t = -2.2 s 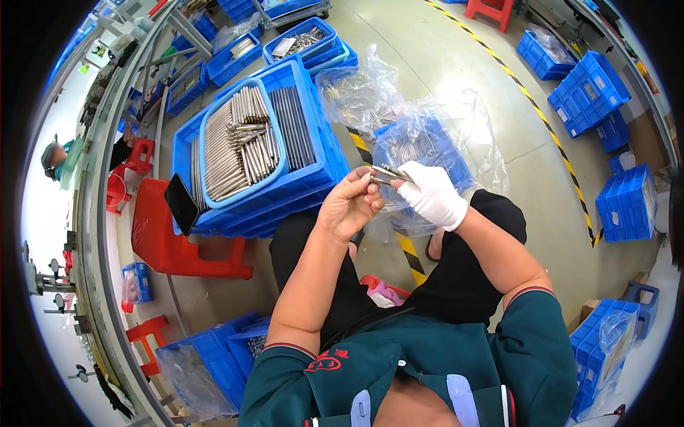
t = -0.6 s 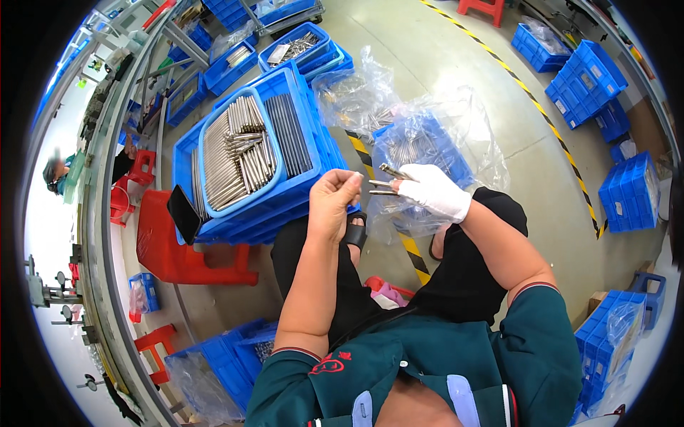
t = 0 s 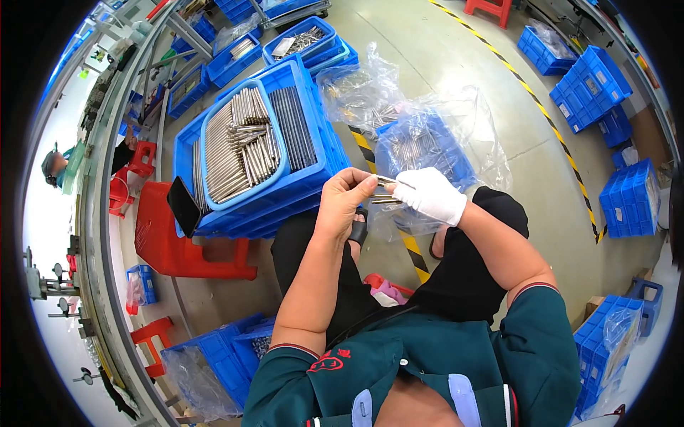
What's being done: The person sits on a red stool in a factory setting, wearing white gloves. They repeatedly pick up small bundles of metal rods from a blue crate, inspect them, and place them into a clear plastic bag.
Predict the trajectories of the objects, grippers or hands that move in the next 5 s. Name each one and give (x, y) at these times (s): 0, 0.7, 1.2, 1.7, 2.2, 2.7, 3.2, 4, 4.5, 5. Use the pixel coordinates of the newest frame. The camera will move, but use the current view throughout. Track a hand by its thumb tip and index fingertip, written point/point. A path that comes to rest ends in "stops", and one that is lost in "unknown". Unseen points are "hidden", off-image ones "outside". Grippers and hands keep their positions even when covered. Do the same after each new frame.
bundle of metal rods: (389, 190) (390, 192) (389, 196) (391, 191) (371, 199) (279, 146) (268, 154) (267, 155) (267, 155) hidden
left hand: (374, 179)/(373, 180) (380, 180)/(378, 183) (377, 180)/(376, 181) (363, 168)/(367, 171) (349, 167)/(357, 175) (371, 177)/(378, 184) (368, 176)/(375, 185) (371, 177)/(378, 180) (372, 183)/(376, 190) (378, 186)/(381, 194)
right hand: (391, 189)/(403, 195) (390, 189)/(400, 199) (389, 197)/(401, 202) (395, 190)/(403, 198) (365, 207)/(372, 211) (288, 153)/(287, 152) (280, 146)/(268, 156) (292, 165)/(278, 159) (380, 128)/(381, 121) (455, 185)/(454, 181)

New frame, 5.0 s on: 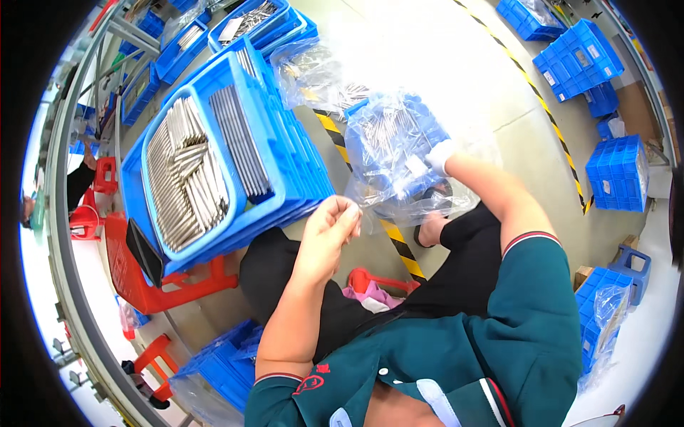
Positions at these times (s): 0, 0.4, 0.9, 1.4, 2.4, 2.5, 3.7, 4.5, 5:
bundle of metal rods: hidden hidden hidden hidden hidden hidden (374, 175) (360, 191) (356, 191)
left hand: (355, 208)/(358, 214) (359, 211)/(362, 218) (355, 209)/(358, 215) (358, 208)/(361, 215) (363, 221)/(368, 227) (363, 221)/(368, 227) (310, 200)/(321, 196) (335, 202)/(337, 202) (328, 200)/(336, 202)
right hand: (438, 168)/(436, 162) (402, 134)/(402, 131) (390, 105)/(390, 108) (392, 124)/(396, 127) (398, 159)/(402, 163) (398, 160)/(402, 163) (379, 189)/(389, 195) (369, 201)/(381, 195) (366, 202)/(375, 194)

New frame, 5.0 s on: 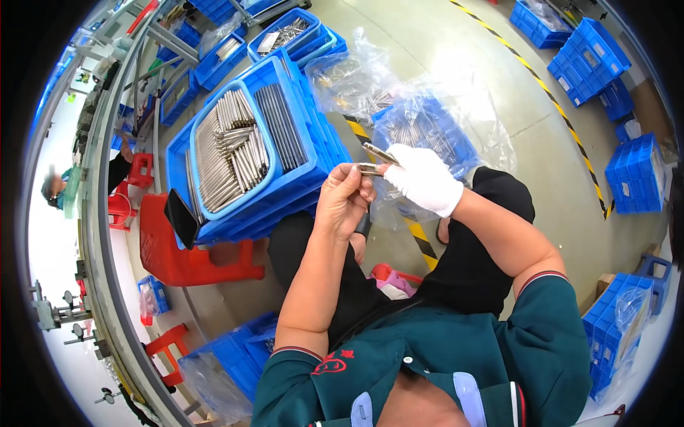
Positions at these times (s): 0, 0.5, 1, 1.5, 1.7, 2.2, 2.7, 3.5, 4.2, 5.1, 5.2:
bundle of metal rods: (376, 162) (377, 162) (377, 160) (381, 165) (378, 171) (376, 169) (381, 183) (380, 187) (381, 190) stops
left hand: (353, 169)/(360, 171) (355, 172)/(364, 167) (360, 169)/(366, 172) (353, 169)/(358, 168) (358, 171)/(362, 171) (354, 170)/(357, 169) (355, 173)/(360, 176) (361, 182)/(363, 184) (364, 182)/(364, 179) (360, 177)/(362, 179) (347, 170)/(352, 172)
right hand: (384, 170)/(393, 167) (387, 169)/(394, 165) (385, 168)/(393, 164) (389, 172)/(396, 167) (386, 176)/(395, 171) (383, 175)/(394, 173) (383, 189)/(390, 199) (382, 194)/(388, 202) (380, 195)/(394, 196) (377, 201)/(395, 204) (380, 199)/(396, 204)

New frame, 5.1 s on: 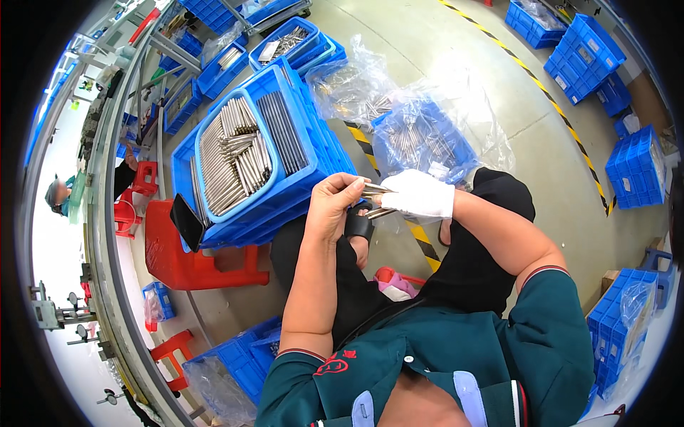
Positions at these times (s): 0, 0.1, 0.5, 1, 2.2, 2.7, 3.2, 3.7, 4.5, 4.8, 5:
bundle of metal rods: (377, 199) (378, 195) (386, 218) (382, 164) (376, 204) (369, 173) (373, 169) (376, 168) (376, 172) stops
left hand: (358, 179)/(361, 181) (347, 172)/(351, 174) (389, 181)/(394, 184) (366, 154)/(381, 140) (364, 162)/(361, 167) (339, 164)/(349, 172) (343, 167)/(354, 173) (350, 173)/(358, 173) (350, 173)/(355, 174) (358, 179)/(360, 179) (361, 182)/(363, 182)
right hand: (376, 201)/(394, 205) (378, 199)/(395, 204) (372, 219)/(377, 224) (371, 146)/(371, 149) (372, 204)/(371, 214) (377, 180)/(379, 190) (379, 177)/(385, 184) (382, 173)/(389, 173) (383, 181)/(389, 175) (383, 184)/(389, 178) (383, 185)/(388, 181)

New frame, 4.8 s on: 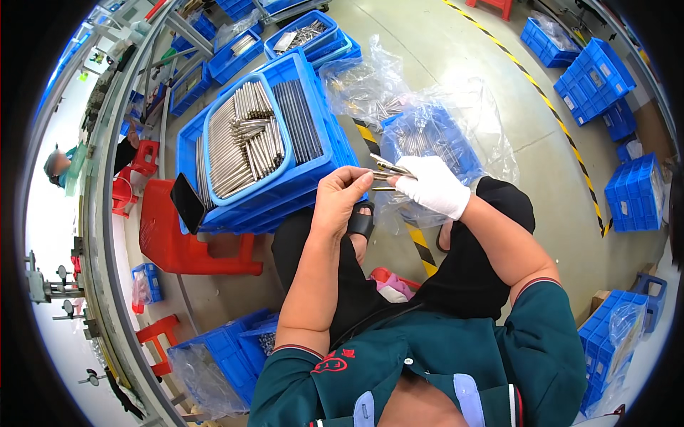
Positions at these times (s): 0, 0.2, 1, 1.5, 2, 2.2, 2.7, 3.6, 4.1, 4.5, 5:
bundle of metal rods: (388, 174) (388, 175) (388, 180) (388, 193) (390, 194) (390, 201) (387, 205) (387, 204) (386, 203) (379, 194) (352, 164)
left hand: (370, 174)/(371, 175) (373, 178)/(374, 178) (374, 176)/(376, 179) (363, 171)/(369, 176) (364, 178)/(366, 176) (367, 176)/(369, 175) (374, 187)/(375, 184) (369, 179)/(376, 177) (378, 178)/(378, 177) (354, 161)/(366, 165) (340, 160)/(357, 168)
right hand: (395, 182)/(400, 177) (395, 183)/(399, 180) (391, 186)/(400, 185) (390, 193)/(401, 205) (392, 193)/(407, 207) (392, 204)/(406, 213) (388, 209)/(401, 216) (388, 205)/(402, 215) (387, 200)/(403, 212) (383, 212)/(391, 199) (361, 172)/(359, 160)

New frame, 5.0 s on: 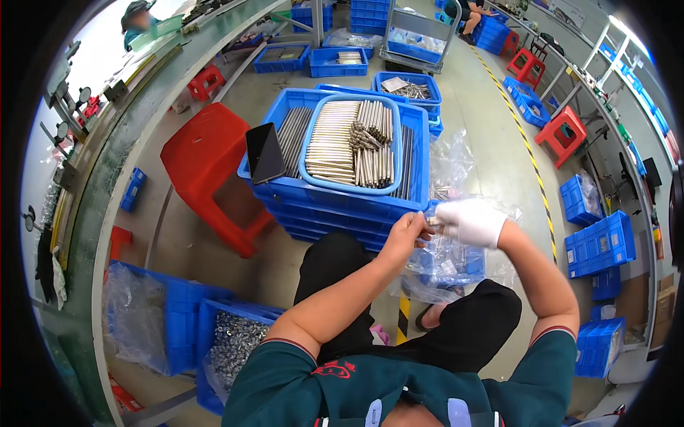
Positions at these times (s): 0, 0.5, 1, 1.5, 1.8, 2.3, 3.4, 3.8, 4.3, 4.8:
bundle of metal rods: (436, 222) (364, 167) (363, 175) (366, 174) (364, 175) (365, 173) stops
left hand: (424, 214)/(430, 227) (431, 219)/(435, 234) (426, 214)/(431, 230) (409, 207)/(406, 210) (408, 208)/(402, 211) (393, 197)/(390, 199) (417, 195)/(410, 199) (425, 197)/(418, 198) (419, 201)/(413, 204) (418, 200)/(413, 203)
right hand: (442, 231)/(443, 222) (378, 165)/(377, 165) (378, 166)/(369, 161) (385, 167)/(370, 162) (380, 167)/(366, 159) (384, 166)/(370, 158) (391, 171)/(385, 163) (392, 155)/(387, 151) (379, 156)/(380, 146) (366, 163)/(367, 147)

